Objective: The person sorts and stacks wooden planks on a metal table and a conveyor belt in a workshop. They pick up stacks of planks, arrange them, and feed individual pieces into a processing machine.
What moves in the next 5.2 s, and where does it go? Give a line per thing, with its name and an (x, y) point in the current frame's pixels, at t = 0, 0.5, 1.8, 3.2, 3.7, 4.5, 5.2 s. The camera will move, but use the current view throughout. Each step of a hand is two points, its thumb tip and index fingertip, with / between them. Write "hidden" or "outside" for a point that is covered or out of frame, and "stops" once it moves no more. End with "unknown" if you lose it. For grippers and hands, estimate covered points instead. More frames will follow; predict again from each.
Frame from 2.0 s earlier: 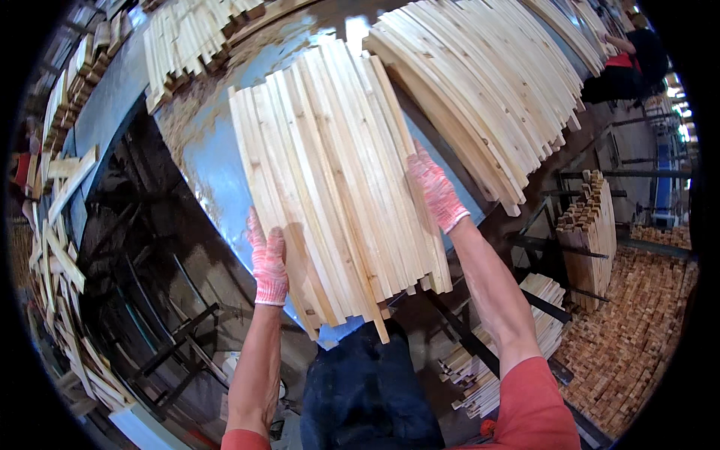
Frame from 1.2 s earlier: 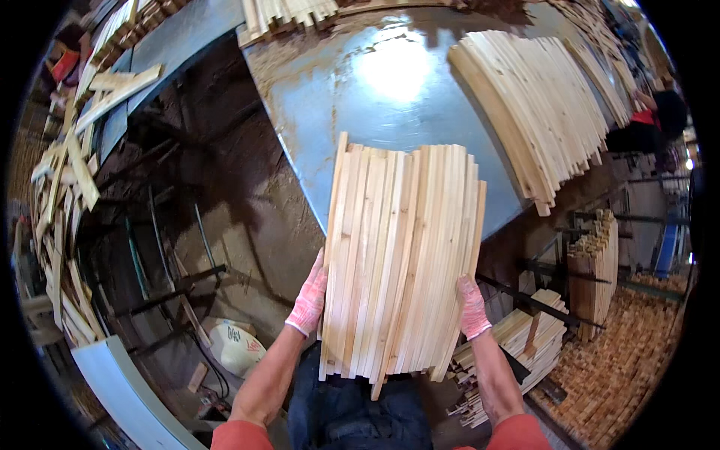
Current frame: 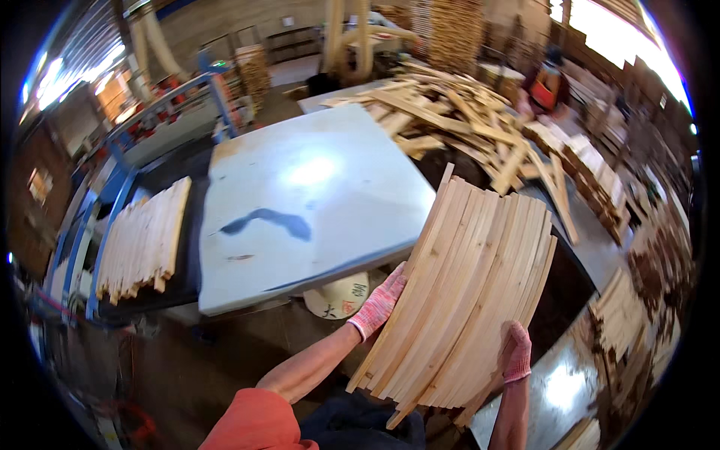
stack of pale wooden planks: (467, 292) (292, 250) (274, 191) stops
small bunch of wooden planks: hidden hidden hidden (239, 187) (193, 214) (188, 223) (188, 223)
narrow wooden plank: hidden hidden hidden hidden (235, 192) (238, 196) (200, 208)
left hand: (406, 283)/(405, 264) (243, 241)/(261, 246) (236, 205)/(228, 200) (251, 203)/(232, 185) (204, 226)/(185, 211) (239, 217)/(229, 220) (207, 236)/(196, 224)
right hand: (514, 325)/(510, 324) (338, 229)/(340, 233) (307, 160)/(318, 173) (316, 164)/(322, 173) stops

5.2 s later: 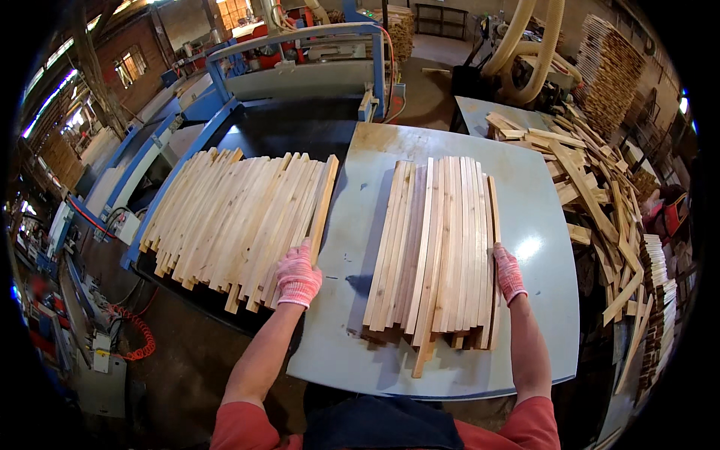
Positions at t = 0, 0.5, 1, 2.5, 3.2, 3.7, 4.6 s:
stack of pale wooden planks: (436, 250) (436, 250) (436, 250) (436, 250) (436, 250) (436, 250) (452, 265)
narrow wooden plank: (319, 219) (318, 230) (332, 230) hidden hidden hidden hidden
long wooden plank: hidden hidden hidden (439, 267) (439, 267) (436, 270) (465, 282)
left hand: (319, 268)/(308, 242) (307, 256)/(296, 224) (157, 239)/(141, 223) (187, 294)/(203, 294) (310, 298)/(330, 287) (438, 276)/(414, 242) (421, 256)/(413, 233)
right hand: (498, 244)/(490, 248) (498, 232)/(513, 220) (352, 247)/(369, 230) (320, 253)/(344, 237) (415, 357)/(453, 352) (411, 360)/(436, 346) (487, 389)/(469, 365)

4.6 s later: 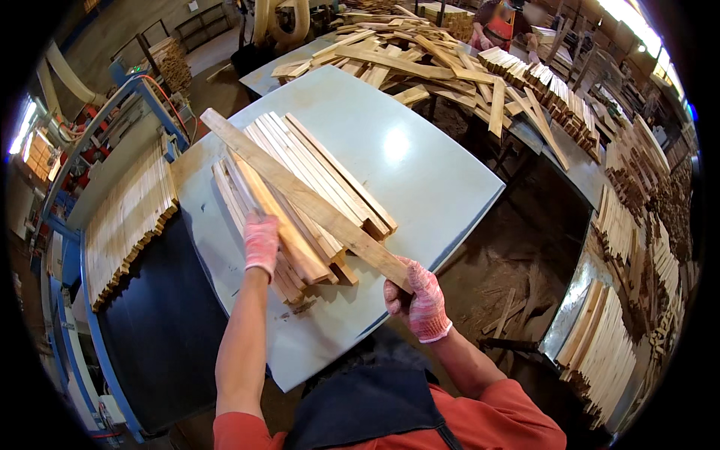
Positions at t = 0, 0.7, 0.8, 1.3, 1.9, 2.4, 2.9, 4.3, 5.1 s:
stack of pale wooden planks: (306, 202) (287, 209) stops
long wooden plank: (309, 202) (302, 205) (297, 214) (259, 292) (278, 322) (391, 336) (507, 365) (612, 386) (623, 377)
left hand: (275, 217)/(258, 208) (252, 253)/(233, 240) (251, 252)/(232, 237) (229, 286)/(242, 272) (266, 333)/(277, 314) (433, 361)/(436, 338) (508, 341)/(523, 333) (550, 326)/(550, 317) (571, 334)/(567, 321)
right hand: (417, 261)/(385, 259) (402, 272)/(372, 266) (399, 281)/(370, 275) (411, 328)/(371, 323) (410, 382)/(389, 378) (475, 397)/(459, 391) (539, 407)/(514, 401) (583, 397)/(580, 399) (600, 389)/(601, 392)

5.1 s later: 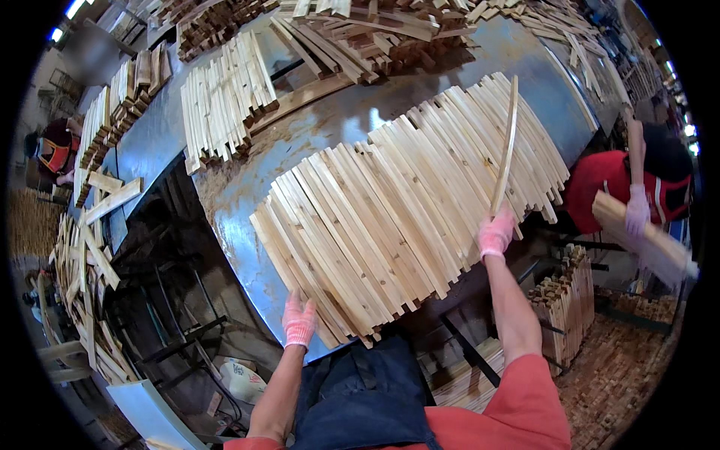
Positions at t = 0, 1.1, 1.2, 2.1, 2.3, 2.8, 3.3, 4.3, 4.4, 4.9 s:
stack of knotty wooden planks: (332, 247) (337, 256) (318, 269) (176, 427) (167, 423) (143, 414) (150, 427) (150, 433) stops
left hand: (314, 301)/(298, 289) (329, 294)/(302, 284) (310, 310)/(284, 298) (196, 441)/(192, 440) (180, 432)/(183, 432) (154, 421)/(161, 429) outside outside outside outside
right hand: (485, 212)/(497, 205) (379, 229)/(394, 230) (356, 236)/(374, 242) (161, 400)/(164, 387) (153, 404)/(151, 387) (134, 396)/(130, 380) (139, 412)/(136, 396) (130, 399)/(122, 384) (128, 402)/(117, 389) (167, 445)/(155, 435)

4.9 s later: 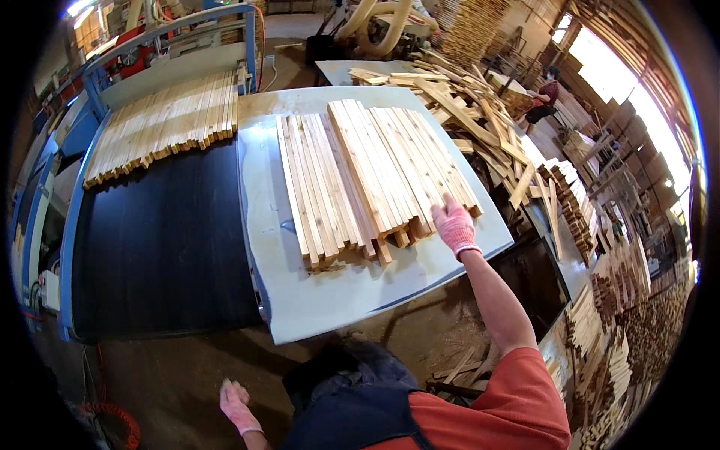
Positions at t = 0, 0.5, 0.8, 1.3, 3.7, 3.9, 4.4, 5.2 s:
long wooden plank: hidden (416, 169) (351, 136) (64, 376) (28, 167) (31, 153) (42, 137) (49, 131)
left hand: (228, 381)/(232, 378) (242, 368)/(244, 364) (219, 366)/(226, 359) (105, 403)/(104, 390) (27, 181)/(31, 182) (29, 163)/(31, 164) (42, 142)/(42, 143) (48, 136)/(48, 138)
right hand: (435, 206)/(448, 194) (444, 214)/(439, 220) (404, 236)/(394, 240) (119, 410)/(125, 412) (53, 203)/(56, 211) (59, 186)/(62, 194) (61, 168)/(64, 178) (61, 162)/(61, 167)

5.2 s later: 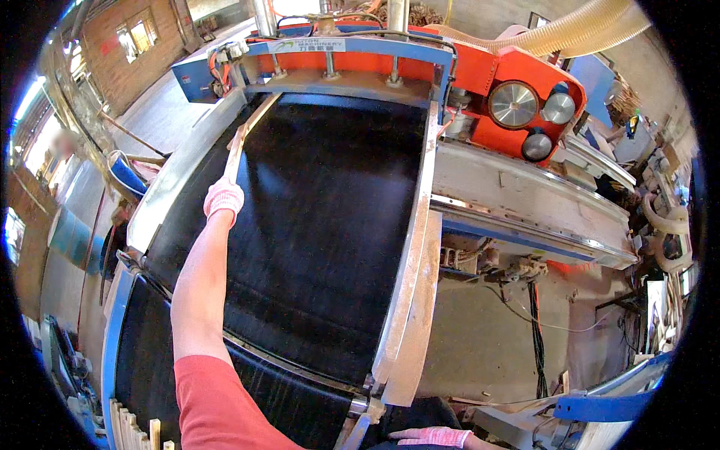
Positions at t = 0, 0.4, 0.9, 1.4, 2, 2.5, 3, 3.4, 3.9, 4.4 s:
long wooden plank: (233, 166) (235, 149) (250, 149) (269, 161) (302, 181) (354, 203) (498, 188) (577, 303) (514, 391) (565, 425)
tan wooden slat: (258, 116) (258, 116) (261, 119) (287, 123) (331, 132) (394, 150) (445, 165) (417, 147) (394, 175) (599, 389)
left hand: (232, 184)/(228, 183) (236, 170)/(231, 164) (256, 175)/(250, 170) (270, 197)/(264, 183) (298, 232)/(291, 209) (341, 263)/(336, 239) (430, 303)/(436, 270) (412, 186)/(401, 172) (380, 213)/(367, 211) (508, 441)/(523, 413)
right hand: (407, 440)/(392, 434) (407, 427)/(393, 419) (411, 414)/(399, 407) (406, 426)/(393, 418) (403, 442)/(389, 436) (408, 443)/(395, 436) (492, 349)/(493, 308) (529, 336)/(531, 318) (480, 432)/(480, 432) outside

